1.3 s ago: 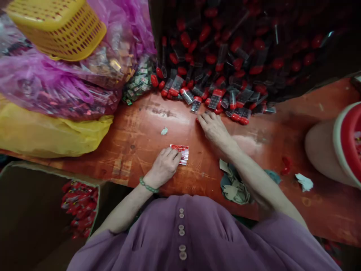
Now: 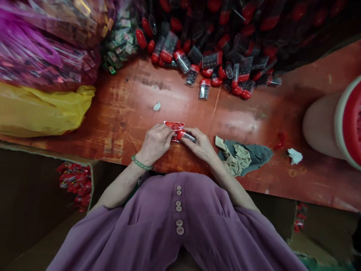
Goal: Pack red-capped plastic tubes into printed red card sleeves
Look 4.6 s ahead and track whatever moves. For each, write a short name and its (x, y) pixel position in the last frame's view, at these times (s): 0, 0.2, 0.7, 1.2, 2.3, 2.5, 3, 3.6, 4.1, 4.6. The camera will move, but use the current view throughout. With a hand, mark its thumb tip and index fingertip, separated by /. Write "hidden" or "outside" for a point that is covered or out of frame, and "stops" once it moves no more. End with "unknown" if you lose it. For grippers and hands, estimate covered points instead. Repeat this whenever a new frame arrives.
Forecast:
red-capped clear plastic tube: (186, 136) (187, 136) (197, 154) (194, 155) (179, 145) (181, 142) (179, 145) (173, 145) (174, 137) (177, 134)
printed red card sleeve: (174, 131) (173, 131) (174, 138) (172, 144) (167, 141) (164, 134) (165, 139) (157, 139) (160, 125) (159, 124)
left hand: (173, 132)/(173, 134) (172, 130)/(172, 130) (174, 148)/(179, 146) (172, 152)/(179, 150) (174, 156)/(175, 147) (155, 144)/(146, 128) (158, 142)/(166, 142) (170, 140)/(169, 140) (169, 133)/(173, 136) (170, 131)/(169, 129)
right hand: (182, 138)/(179, 129) (182, 137)/(180, 129) (194, 151)/(182, 137) (191, 153)/(179, 142) (176, 148)/(173, 143) (178, 139)/(173, 135) (178, 144)/(175, 137) (169, 151)/(165, 137) (169, 143)/(170, 128) (175, 143)/(174, 130)

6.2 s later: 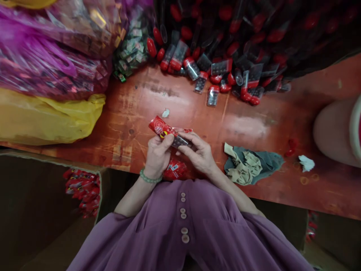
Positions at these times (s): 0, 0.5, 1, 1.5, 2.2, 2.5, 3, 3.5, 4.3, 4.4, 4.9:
red-capped clear plastic tube: (177, 139) (180, 154) (55, 213) hidden hidden hidden hidden hidden hidden hidden hidden
printed red card sleeve: (162, 129) (170, 148) (53, 212) hidden hidden hidden hidden hidden hidden hidden hidden
printed red card sleeve: (174, 169) (174, 169) (174, 169) (174, 171) (175, 165) (169, 149) (167, 144) (172, 150) (182, 159) (182, 158) (179, 158)
printed red card sleeve: hidden hidden (181, 174) (180, 174) (179, 166) (182, 155) (183, 141) (183, 149) (184, 162) stops
left hand: (175, 136)/(177, 137) (183, 154)/(186, 154) (89, 200)/(87, 196) (178, 173)/(170, 162) (178, 163)/(174, 156) (166, 146)/(163, 146) (164, 141)/(161, 146) (168, 145)/(167, 152) (178, 168)/(183, 165) (178, 167)/(183, 163) (176, 168)/(171, 164)
right hand: (178, 149)/(176, 137) (175, 165)/(178, 150) (187, 180)/(183, 164) (184, 166)/(183, 165) (180, 164)/(183, 167) (186, 153)/(186, 154) (192, 140)/(191, 131) (189, 141)/(183, 140) (193, 164)/(185, 166) (191, 164)/(185, 166) (193, 166)/(187, 169)

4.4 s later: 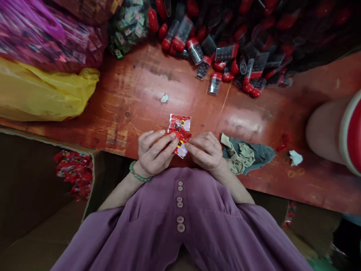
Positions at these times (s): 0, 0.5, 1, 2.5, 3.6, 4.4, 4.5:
red-capped clear plastic tube: (214, 84) (214, 84) (214, 84) (192, 151) (192, 148) (190, 146) (187, 141)
printed red card sleeve: (179, 142) (177, 142) (186, 131) (176, 142) (174, 145) (175, 144) (173, 142)
printed red card sleeve: (182, 145) (180, 145) (180, 135) stops
left hand: (174, 151)/(179, 146) (172, 152)/(167, 147) (174, 144)/(180, 145) (173, 145)/(174, 144) (175, 149)/(176, 146) (179, 151)/(181, 149) (181, 151)/(182, 150)
right hand: (188, 148)/(181, 150) (190, 151)/(183, 153) (181, 149)/(176, 146) (189, 146)/(175, 137) (188, 145)/(176, 139) (182, 146)/(176, 141) (180, 145)/(176, 140)

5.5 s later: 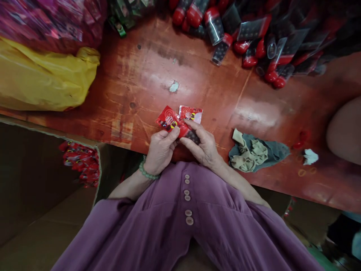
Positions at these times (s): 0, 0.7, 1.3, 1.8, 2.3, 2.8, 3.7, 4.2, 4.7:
left hand: (180, 126)/(182, 133) (181, 122)/(181, 125) (178, 121)/(180, 126) (179, 119)/(182, 125) (183, 118)/(186, 123) (188, 119)/(187, 124) (190, 131)/(189, 129) (190, 131)/(188, 128) (184, 130)/(183, 125)
right hand: (180, 140)/(180, 120) (183, 135)/(180, 117) (188, 137)/(184, 119) (192, 136)/(189, 118) (191, 131)/(191, 115) (186, 135)/(186, 114) (185, 148)/(187, 126) (188, 145)/(188, 129) (187, 140)/(188, 129)

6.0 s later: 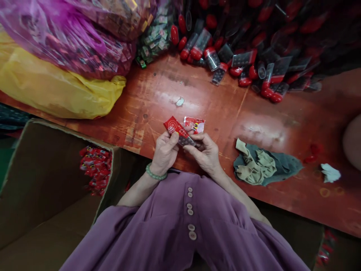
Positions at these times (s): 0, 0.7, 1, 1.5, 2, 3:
red-capped clear plastic tube: (187, 139) (184, 137) (184, 135) (100, 153) (158, 154) (169, 159)
printed red card sleeve: (175, 129) (174, 128) (179, 133) (110, 153) (158, 158) (170, 162)
left hand: (181, 131)/(186, 129) (182, 132)/(186, 133) (189, 137)/(192, 136) (123, 155)/(122, 155) (168, 163)/(165, 157) (173, 159)/(175, 159)
right hand: (183, 147)/(188, 140) (181, 148)/(188, 138) (182, 150)/(196, 141) (194, 158)/(203, 152) (161, 169)/(152, 145) (168, 158)/(162, 151)

